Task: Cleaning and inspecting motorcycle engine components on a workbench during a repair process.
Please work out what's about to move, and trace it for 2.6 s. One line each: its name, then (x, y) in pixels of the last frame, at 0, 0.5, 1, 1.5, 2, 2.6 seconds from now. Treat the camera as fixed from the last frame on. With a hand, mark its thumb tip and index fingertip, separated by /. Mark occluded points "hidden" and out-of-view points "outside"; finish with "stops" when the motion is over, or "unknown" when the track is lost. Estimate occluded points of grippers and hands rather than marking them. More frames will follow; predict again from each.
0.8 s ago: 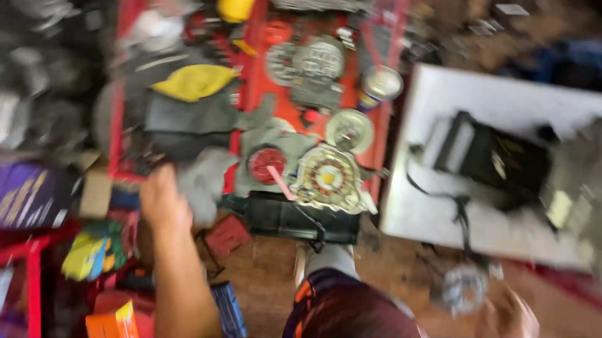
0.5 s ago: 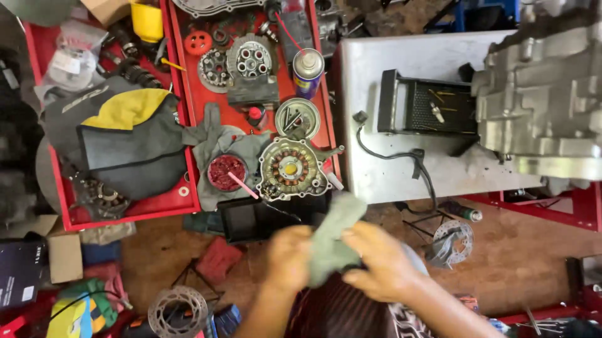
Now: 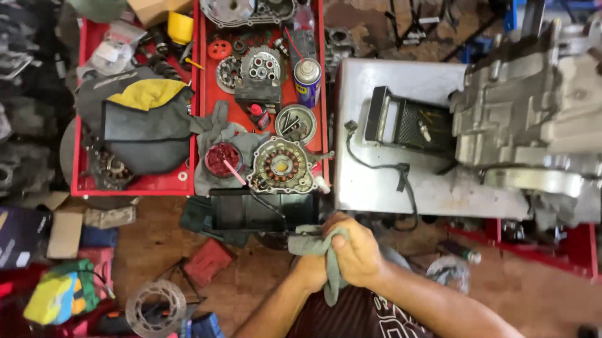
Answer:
gray-green cleaning rag: (325, 253) (410, 219) (392, 233) (356, 218) (425, 178) (450, 182)
left hand: (328, 223)/(336, 224) (366, 234)/(385, 222) (364, 228)/(383, 227) (343, 210)/(360, 214) (351, 161)/(343, 161) (352, 160)/(347, 159)
right hand: (339, 240)/(327, 232) (412, 238)/(398, 227) (398, 223)/(394, 215) (355, 242)/(350, 215) (427, 198)/(435, 181) (428, 210)/(434, 192)

